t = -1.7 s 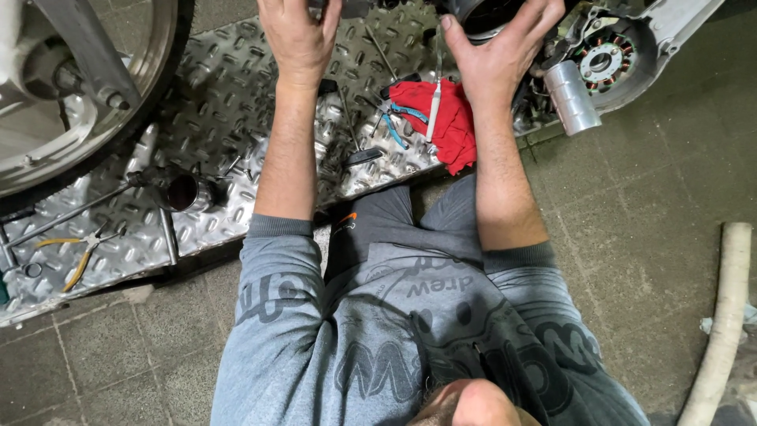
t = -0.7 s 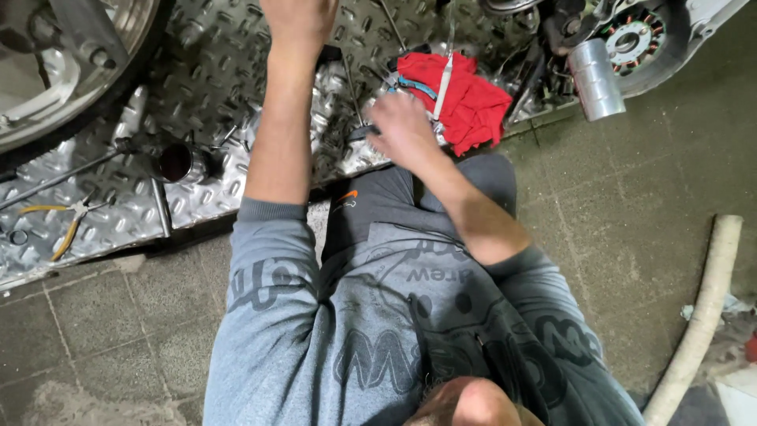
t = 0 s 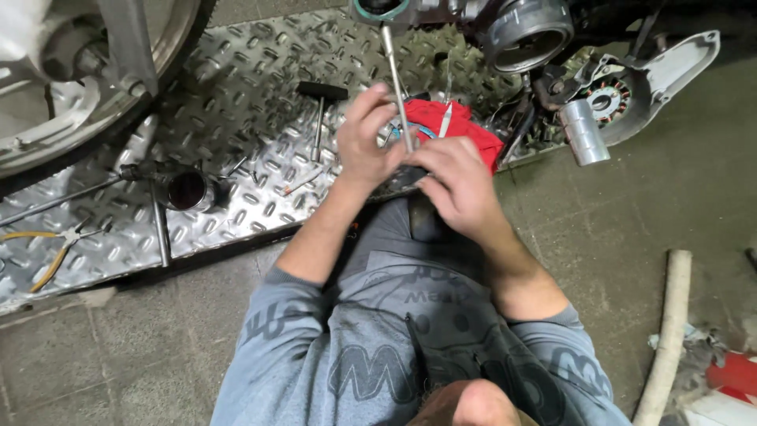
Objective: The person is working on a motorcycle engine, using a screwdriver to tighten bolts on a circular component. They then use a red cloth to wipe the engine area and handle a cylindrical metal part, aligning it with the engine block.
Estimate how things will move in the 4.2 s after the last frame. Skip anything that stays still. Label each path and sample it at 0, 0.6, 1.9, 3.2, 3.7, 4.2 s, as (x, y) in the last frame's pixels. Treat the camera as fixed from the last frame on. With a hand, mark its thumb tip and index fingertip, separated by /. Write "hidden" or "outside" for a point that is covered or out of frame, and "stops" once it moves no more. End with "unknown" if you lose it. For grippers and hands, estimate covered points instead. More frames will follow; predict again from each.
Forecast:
T-handle socket wrench with dark grey grip: (405, 124) (404, 66) (405, 55) stops
left hand: (417, 128)/(392, 101) (448, 50)/(418, 56) (443, 21)/(419, 34) (436, 14)/(418, 29) (432, 9)/(416, 24) (433, 4)/(416, 21)
right hand: (417, 184)/(410, 157) (425, 120)/(413, 85) (413, 97)/(435, 74) (409, 87)/(438, 72) (419, 94)/(440, 96) (426, 97)/(440, 91)

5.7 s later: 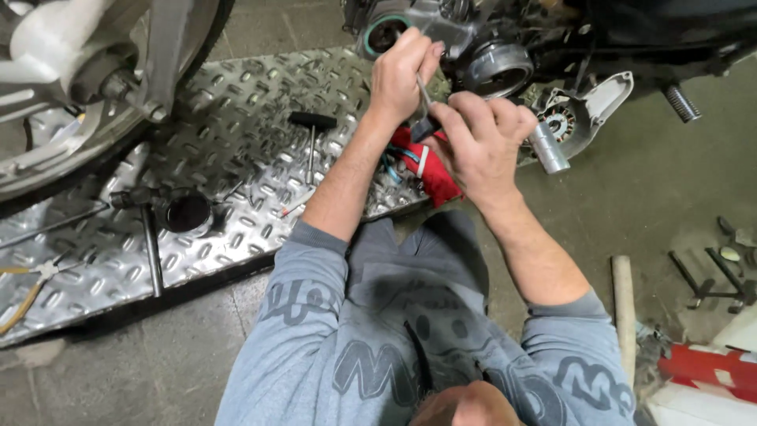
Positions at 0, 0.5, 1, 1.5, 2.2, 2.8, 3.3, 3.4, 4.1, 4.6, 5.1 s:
left hand: (442, 50)/(426, 61) (441, 59)/(422, 70) (433, 61)/(417, 70) (451, 82)/(427, 83) (444, 67)/(427, 76) (439, 61)/(423, 72) (435, 60)/(418, 70) (434, 59)/(417, 70) (437, 67)/(420, 72) (428, 84)/(422, 75) (383, 66)/(410, 78)
right hand: (426, 142)/(439, 111) (423, 141)/(435, 116) (423, 147)/(434, 130) (434, 122)/(468, 94) (398, 194)/(417, 136) (403, 192)/(423, 126) (402, 198)/(415, 141) (413, 184)/(437, 119) (410, 143)/(431, 117) (411, 114)/(418, 89) (408, 103)/(406, 95)

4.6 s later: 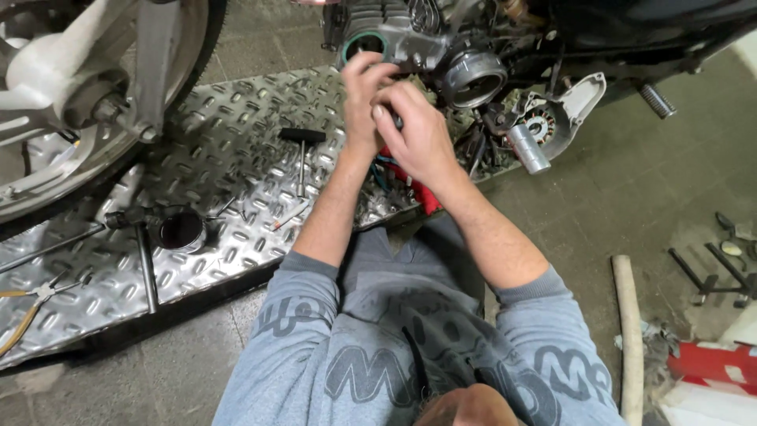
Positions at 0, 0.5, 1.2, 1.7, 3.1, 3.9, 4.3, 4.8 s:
T-handle socket wrench with dark grey grip: (383, 99) (382, 95) (386, 105) (381, 103) (369, 116) (371, 138) (342, 163) (339, 163)
left hand: (397, 86)/(390, 78) (356, 74)/(383, 83) (371, 78)/(388, 90) (362, 74)/(380, 86) (454, 101)/(434, 108) (398, 174)/(392, 173) (351, 229)/(336, 227) (334, 136)/(327, 112)
right hand: (379, 114)/(383, 90) (377, 104)/(375, 97) (380, 155)/(382, 128) (385, 152)/(366, 130) (364, 148)/(363, 143) (367, 172)/(363, 163) (344, 195)/(339, 182) (451, 112)/(502, 91)

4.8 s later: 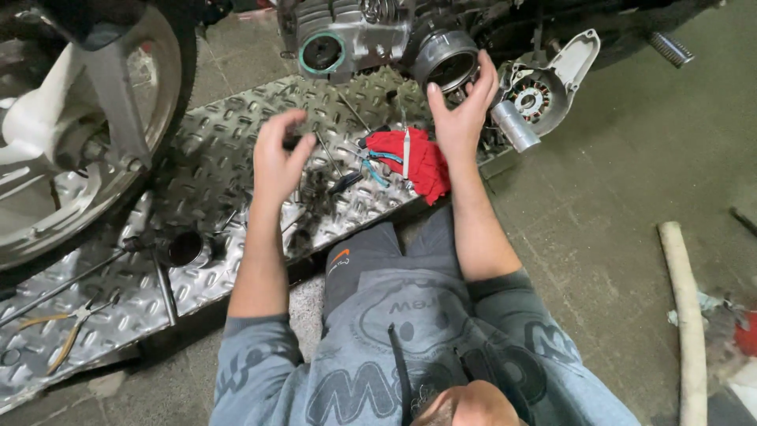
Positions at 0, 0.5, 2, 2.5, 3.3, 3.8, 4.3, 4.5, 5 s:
left hand: (313, 139)/(302, 117) outside outside stops
right hand: (433, 91)/(482, 57) (419, 65)/(477, 29) (416, 76)/(468, 30) (417, 70)/(479, 33) (417, 77)/(476, 35) (416, 81)/(473, 36) (417, 82)/(466, 36) stops

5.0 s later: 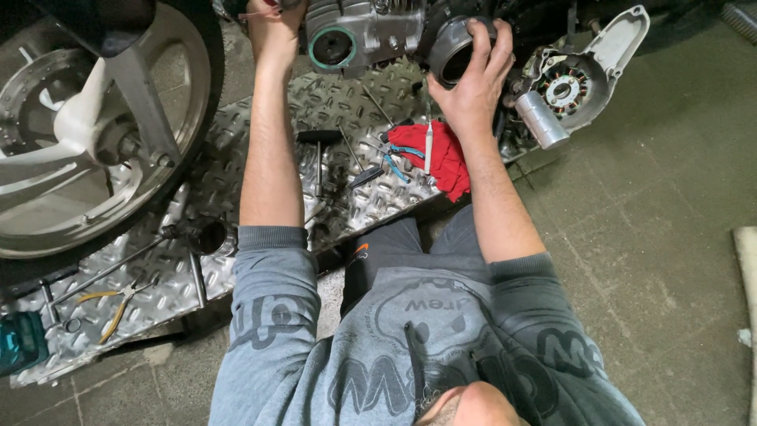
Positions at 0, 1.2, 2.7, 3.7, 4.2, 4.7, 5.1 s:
round metal flywheel rotor: (459, 50) (461, 49) (471, 57) (474, 58) (474, 53) (466, 54) (463, 55)
left hand: outside outside outside outside (293, 4)/(289, 8) unknown
right hand: (433, 76)/(474, 23) (436, 79)/(465, 26) (437, 92)/(496, 29) (435, 88)/(514, 27) (440, 70)/(513, 25) (438, 76)/(497, 21) (436, 82)/(485, 23)

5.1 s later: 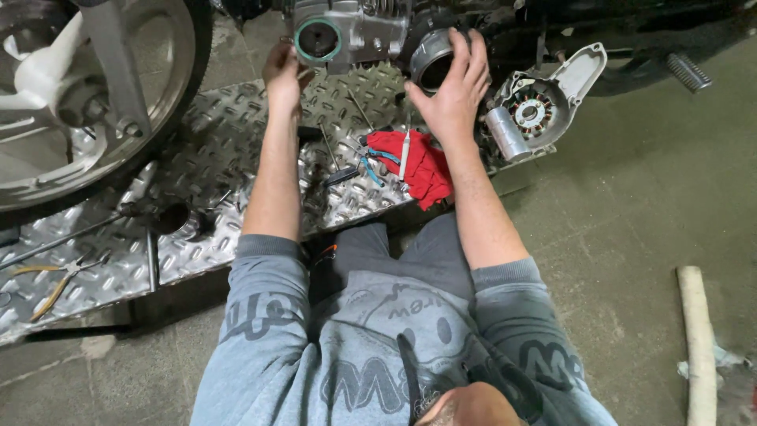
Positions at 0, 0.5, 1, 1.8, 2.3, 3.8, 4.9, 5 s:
left hand: (294, 48)/(296, 44) (306, 54)/(306, 58) (304, 53)/(305, 57) (302, 52)/(304, 56) (302, 51)/(302, 60) (298, 50)/(299, 59) (300, 51)/(299, 51) (300, 50)/(299, 51)
right hand: (412, 84)/(460, 32) (414, 73)/(485, 45) (419, 96)/(451, 39) (412, 75)/(473, 39) stops

